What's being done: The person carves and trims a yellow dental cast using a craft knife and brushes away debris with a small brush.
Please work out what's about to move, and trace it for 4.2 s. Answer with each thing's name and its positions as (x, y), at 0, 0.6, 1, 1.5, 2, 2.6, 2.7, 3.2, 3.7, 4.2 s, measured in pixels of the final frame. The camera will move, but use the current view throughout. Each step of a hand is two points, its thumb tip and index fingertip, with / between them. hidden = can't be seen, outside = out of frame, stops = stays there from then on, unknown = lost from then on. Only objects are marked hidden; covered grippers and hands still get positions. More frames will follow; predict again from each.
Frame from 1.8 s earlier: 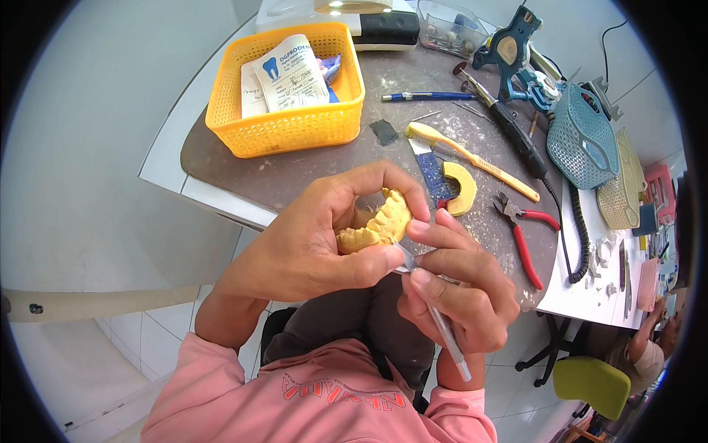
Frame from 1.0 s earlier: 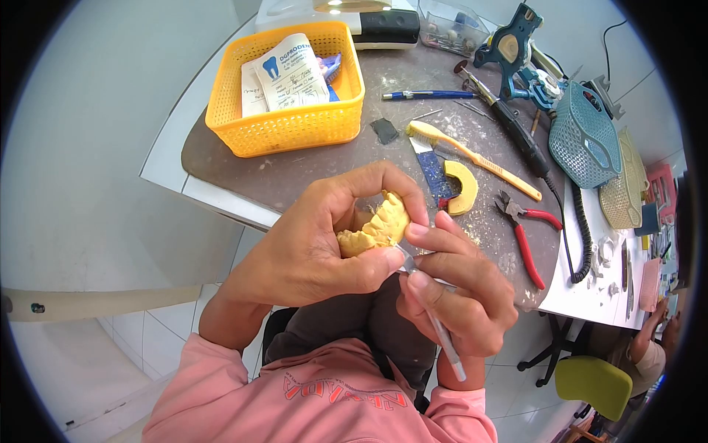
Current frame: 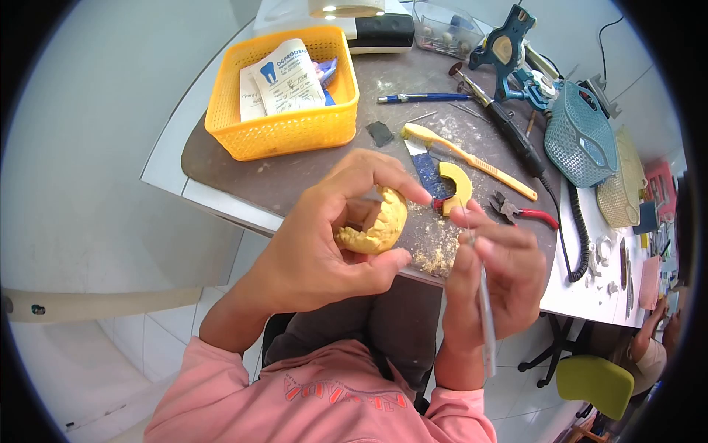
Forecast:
yellow dental cast with teeth: (381, 226) (388, 219) (383, 223) (379, 228) (379, 234) (377, 235) (377, 235) (376, 238) stops
silver craft knife: (483, 297) (456, 313) (441, 310) (439, 311) (438, 312) (441, 311) (440, 312) stops
left hand: (399, 264)/(418, 206) (423, 268)/(424, 177) (413, 259)/(424, 191) (395, 259)/(418, 211) (393, 263)/(423, 212) (395, 268)/(419, 211) (398, 269)/(419, 216) (394, 270)/(416, 226) (395, 272)/(417, 230) (399, 273)/(415, 239)
right hand: (451, 241)/(478, 239) (414, 264)/(446, 262) (398, 268)/(421, 272) (394, 275)/(417, 272) (394, 273)/(415, 274) (396, 280)/(418, 277) (395, 279)/(418, 277) (396, 280)/(420, 280) (394, 287)/(418, 280) (395, 288)/(419, 284)

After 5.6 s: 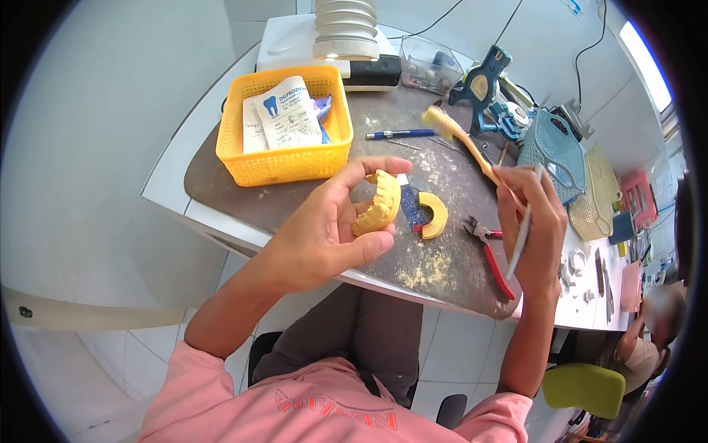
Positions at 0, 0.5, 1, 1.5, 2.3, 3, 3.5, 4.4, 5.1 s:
yellow dental cast with teeth: (379, 204) (372, 198) (370, 196) (368, 206) (378, 234) (381, 240) (379, 241) stops
silver craft knife: (524, 225) (543, 245) (500, 266) (523, 254) (430, 309) stops
yellow-orange toothbrush: (478, 156) (477, 180) (421, 213) (459, 194) stops
left hand: (401, 247)/(402, 170) (392, 237)/(397, 159) (389, 231)/(387, 143) (382, 237)/(393, 168) (403, 268)/(414, 196) (403, 281)/(421, 197) (403, 278)/(422, 205) (399, 276)/(422, 217) (399, 274)/(422, 222)
right hand: (506, 188)/(503, 171) (507, 209)/(513, 193) (469, 228)/(471, 218) (497, 196)/(506, 186) (398, 276)/(423, 276) (393, 282)/(416, 282) stops

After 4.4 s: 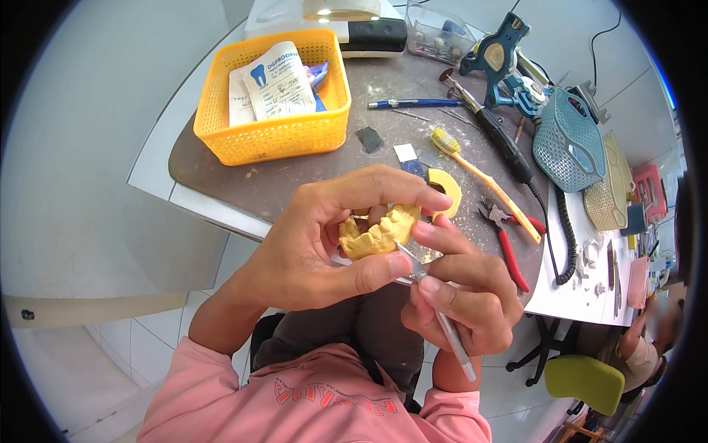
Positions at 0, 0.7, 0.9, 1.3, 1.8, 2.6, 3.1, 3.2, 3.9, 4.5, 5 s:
yellow dental cast with teeth: (379, 233) (379, 235) (378, 235) (379, 234) (385, 175) (384, 164) (402, 135) (430, 121) (448, 115) (461, 111) (468, 110)
silver craft knife: (439, 313) (440, 314) (440, 314) (444, 309) (529, 199) (535, 198) (517, 181) (529, 185) (567, 203) (515, 171) (563, 159)
yellow-orange toothbrush: (487, 181) (487, 181) (487, 181) (487, 181) (486, 176) (476, 154) (478, 162) (490, 171) (490, 171) (477, 161) (531, 110)
left hand: (405, 273)/(434, 201) (405, 271)/(434, 206) (406, 271)/(434, 209) (405, 266)/(438, 203) (413, 207)/(417, 130) (422, 210)/(384, 89) (448, 148)/(439, 136) (467, 133)/(471, 125) (471, 133)/(481, 128) (465, 141)/(498, 84) (487, 153)/(496, 84)
right hand: (395, 283)/(422, 283) (396, 283)/(422, 280) (395, 282)/(422, 279) (409, 275)/(435, 271) (505, 181)/(511, 174) (497, 163)/(496, 155) (492, 141)/(503, 134) (507, 145)/(521, 139) (544, 178)/(556, 180) (491, 173)/(496, 158) (533, 147)/(544, 125)

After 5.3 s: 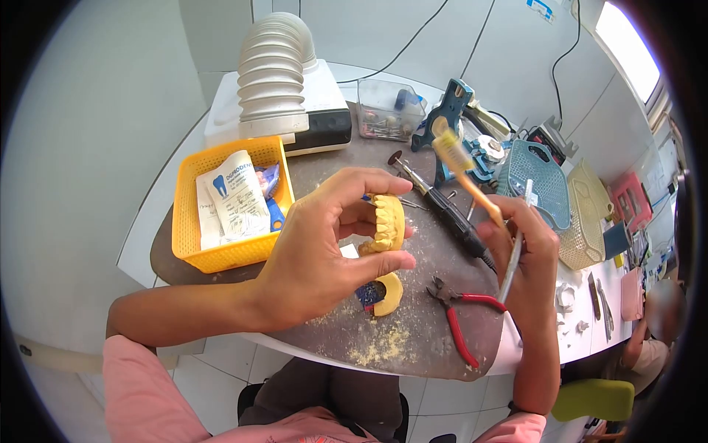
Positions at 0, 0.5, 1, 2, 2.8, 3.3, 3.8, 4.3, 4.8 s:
yellow dental cast with teeth: (386, 224) (386, 224) (379, 219) (392, 258) (459, 215) (453, 207) (412, 202) (398, 184) (380, 178)
silver craft knife: (517, 243) (500, 261) (523, 242) (478, 261) (525, 262) (508, 262) (505, 257) (484, 256) (522, 250)
yellow-orange toothbrush: (476, 192) (444, 216) (459, 214) (449, 233) (533, 188) (517, 196) (473, 181) (423, 212) (462, 228)
left hand: (407, 265)/(409, 191) (412, 263)/(404, 202) (406, 255)/(393, 194) (420, 276)/(427, 197) (397, 209)/(395, 154) (422, 224)/(420, 192) (415, 231)/(404, 173) (401, 213)/(384, 162) (380, 187)/(371, 149)
right hand: (481, 227)/(487, 203) (464, 249)/(457, 216) (478, 242)/(478, 208) (429, 263)/(430, 220) (469, 243)/(473, 180) (454, 240)/(471, 185) (448, 244)/(461, 202) (460, 271)/(439, 212) (492, 259)/(478, 220)

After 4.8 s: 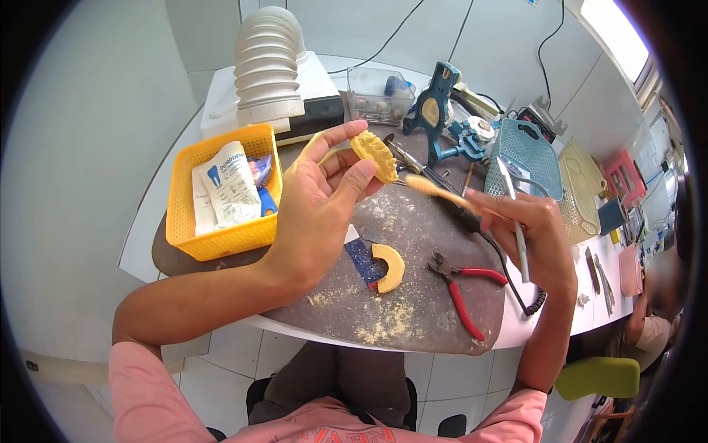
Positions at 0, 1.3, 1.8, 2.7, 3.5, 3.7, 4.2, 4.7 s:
yellow dental cast with teeth: (375, 156) (376, 179) (388, 181) (380, 167) (387, 176) (386, 174) (379, 168) (386, 181)
silver craft knife: (517, 219) (505, 225) (473, 235) (471, 231) (467, 248) (459, 244) (465, 247) (461, 252)
yellow-orange toothbrush: (457, 200) (414, 225) stops
left hand: (376, 164)/(364, 129) (373, 186)/(393, 170) (418, 221)/(415, 204) (402, 198)/(404, 196) (413, 213)/(414, 210) (409, 212)/(411, 203) (396, 192)/(403, 189) (405, 212)/(409, 206)
right hand: (488, 231)/(472, 193) (553, 209)/(480, 210) (480, 228)/(455, 217) (494, 211)/(448, 219) (451, 246)/(456, 225) (445, 248)/(450, 229) (447, 246)/(452, 228) (441, 251)/(450, 229)

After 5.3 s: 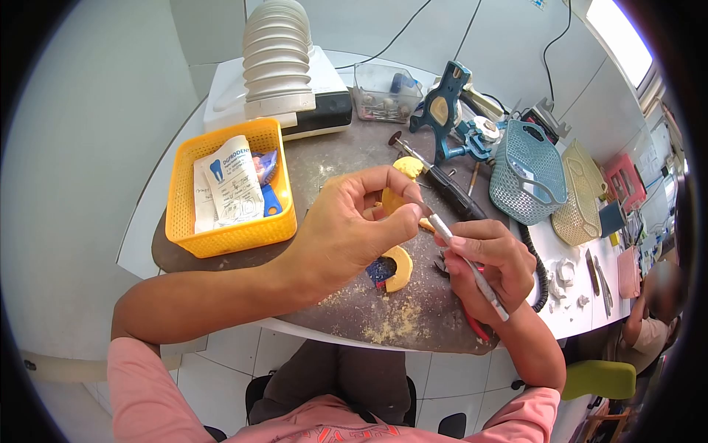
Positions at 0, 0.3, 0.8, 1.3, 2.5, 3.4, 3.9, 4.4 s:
yellow dental cast with teeth: (400, 182) (397, 180) (384, 174) (400, 174) (400, 177) (405, 179) (399, 173) (400, 163)
silver craft knife: (465, 260) (463, 258) (476, 256) (473, 257) (460, 259) (466, 262) (474, 259) (488, 263)
left hand: (417, 219)/(418, 206) (413, 217)/(417, 204) (406, 207)/(406, 198) (421, 211)/(422, 200) (411, 215)/(406, 206) (417, 217)/(429, 210) (410, 205)/(416, 205) (414, 181)/(416, 194)
right hand: (440, 259)/(453, 241) (442, 257)/(454, 241) (448, 256)/(466, 236) (446, 259)/(463, 236) (431, 265)/(450, 242) (434, 270)/(455, 243) (436, 272)/(462, 241) (469, 272)/(481, 242)

